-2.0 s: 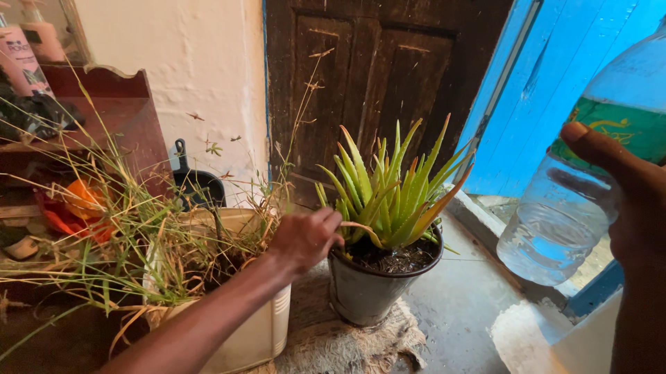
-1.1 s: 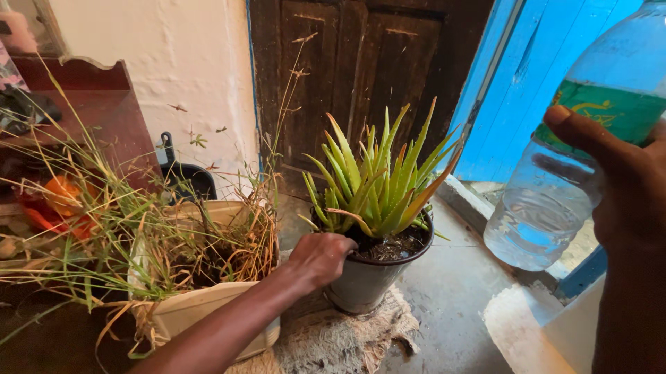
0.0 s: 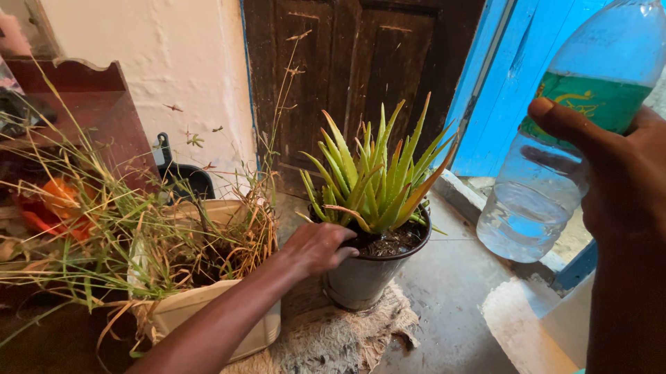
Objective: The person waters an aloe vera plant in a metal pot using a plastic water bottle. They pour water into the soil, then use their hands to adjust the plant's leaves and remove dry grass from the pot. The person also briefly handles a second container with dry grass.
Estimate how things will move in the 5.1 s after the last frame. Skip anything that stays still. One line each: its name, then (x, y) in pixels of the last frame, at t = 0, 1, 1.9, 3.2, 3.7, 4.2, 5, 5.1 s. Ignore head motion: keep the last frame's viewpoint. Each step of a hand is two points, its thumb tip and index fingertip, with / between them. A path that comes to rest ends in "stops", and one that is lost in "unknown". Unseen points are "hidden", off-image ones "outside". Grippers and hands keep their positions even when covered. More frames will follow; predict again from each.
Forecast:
left hand: (350, 253)/(350, 236) (314, 219)/(294, 228) (303, 191)/(304, 196) (374, 268)/(364, 256) (367, 257)/(368, 259) (370, 258)/(370, 261) (369, 267)/(368, 273) (369, 266)/(367, 261)

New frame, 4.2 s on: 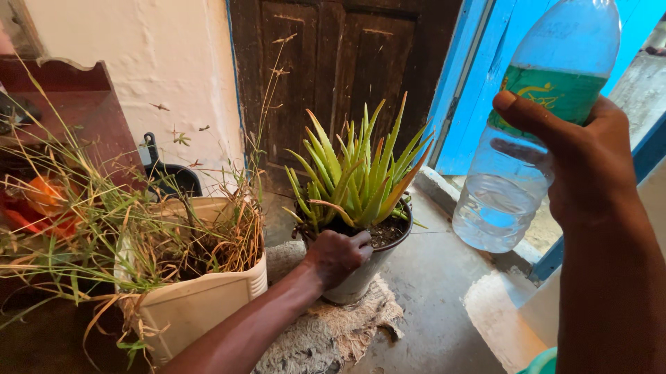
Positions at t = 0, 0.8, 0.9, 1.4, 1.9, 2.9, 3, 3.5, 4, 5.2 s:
clear plastic water bottle with green label: (538, 123) (534, 121) (534, 122) (528, 127) (523, 126) (519, 126) (519, 126) (519, 126) (505, 126) (505, 129)
left hand: (356, 252)/(356, 256) (355, 261)/(354, 267) (355, 260)/(353, 255) (342, 235)/(346, 223) (336, 236)/(329, 240) (320, 229)/(325, 229) (319, 230)/(324, 230) (305, 208)/(315, 207) (297, 221)/(293, 237) (304, 224)/(305, 237)
right hand: (507, 107)/(520, 85) (502, 107)/(518, 83) (504, 108)/(520, 84) (496, 114)/(513, 91) (490, 113)/(509, 89) (487, 113)/(504, 89) (488, 112)/(503, 88) (488, 113)/(506, 87) (474, 114)/(493, 90) (470, 118)/(497, 93)

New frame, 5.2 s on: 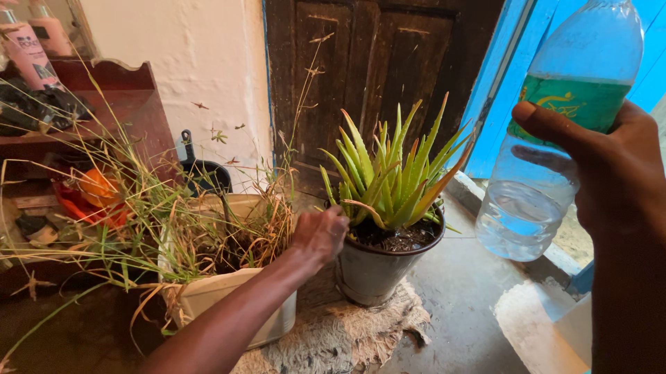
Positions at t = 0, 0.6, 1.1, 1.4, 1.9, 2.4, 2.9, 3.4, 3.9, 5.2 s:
left hand: (332, 220)/(333, 233) (351, 247)/(370, 243) (370, 232)/(365, 237) (373, 226)/(372, 223) (377, 216)/(375, 217) (352, 229)/(367, 232) (368, 230)/(359, 233) (361, 233)/(345, 233) (344, 233)/(326, 239) (346, 232)/(327, 242)

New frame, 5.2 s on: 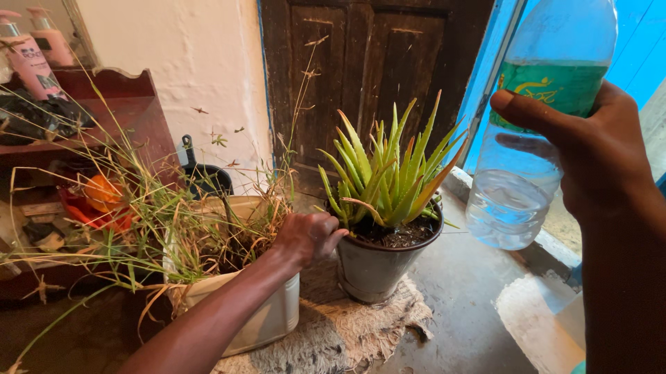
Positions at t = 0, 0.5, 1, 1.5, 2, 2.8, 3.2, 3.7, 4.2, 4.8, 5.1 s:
left hand: (343, 229)/(325, 239) (338, 233)/(318, 237) (326, 243)/(306, 237) (327, 236)/(316, 220) (333, 238)/(322, 213) (354, 256)/(351, 237) (355, 254)/(353, 234) (358, 251)/(347, 241) (340, 239)/(324, 232) (335, 233)/(317, 237) (339, 248)/(322, 245)
right hand: (502, 105)/(522, 80) (503, 107)/(521, 79) (500, 112)/(523, 85) (502, 108)/(522, 82) (499, 110)/(518, 83) (499, 107)/(520, 80) (503, 106)/(519, 78) (497, 108)/(517, 82) (499, 109)/(513, 83) (494, 115)/(514, 87) (498, 115)/(513, 92)

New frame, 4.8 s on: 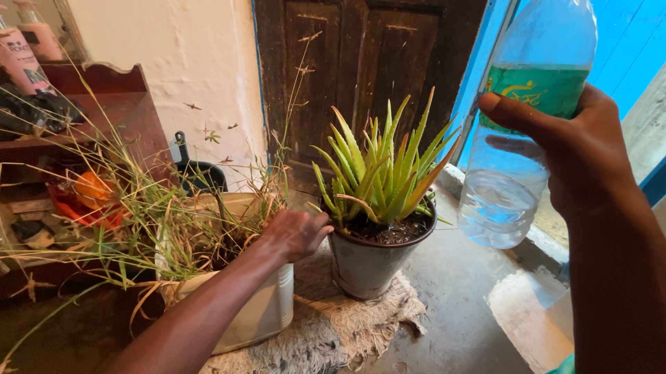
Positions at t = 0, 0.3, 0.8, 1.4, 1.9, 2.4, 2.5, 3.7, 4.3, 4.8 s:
clear plastic water bottle with green label: (527, 118) (527, 121) (530, 143) (547, 155) (557, 128) (553, 124) (545, 126) (524, 113) (494, 85) (481, 79)
left hand: (330, 229)/(311, 234) (334, 245)/(316, 242) (345, 246)/(340, 231) (348, 244)/(342, 240) (347, 242)/(341, 240) (344, 243)/(336, 236) (343, 243)/(336, 236) (340, 242)/(332, 238) stops
right hand: (488, 110)/(509, 83) (492, 111)/(507, 88) (489, 147)/(518, 116) (508, 174)/(555, 113) (529, 163)/(544, 101) (532, 161)/(531, 103) (529, 161)/(527, 103) (496, 153)/(482, 106) (471, 124)/(452, 81) (460, 120)/(446, 76)

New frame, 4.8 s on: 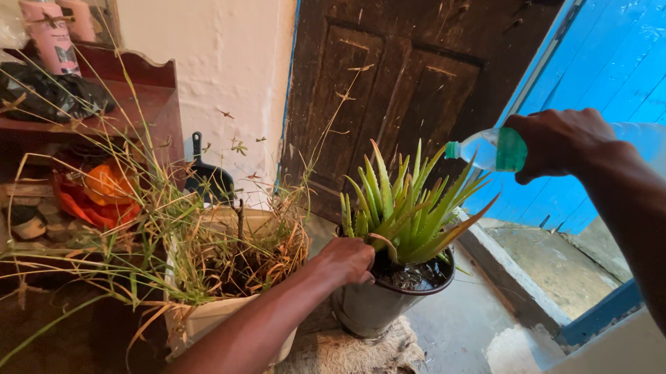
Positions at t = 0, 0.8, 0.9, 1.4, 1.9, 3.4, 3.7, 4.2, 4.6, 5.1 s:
clear plastic water bottle with green label: (549, 150) (573, 174) (561, 169) (569, 159) (579, 184) (595, 199) (572, 200) (572, 200) (572, 214) (590, 209)
right hand: (521, 185)/(511, 138) (554, 211)/(526, 168) (540, 205)/(516, 163) (555, 196)/(547, 152) (566, 221)/(550, 173) (582, 234)/(570, 189) (552, 236)/(537, 190) (547, 235)/(538, 190) (546, 245)/(537, 198) (544, 241)/(537, 194)

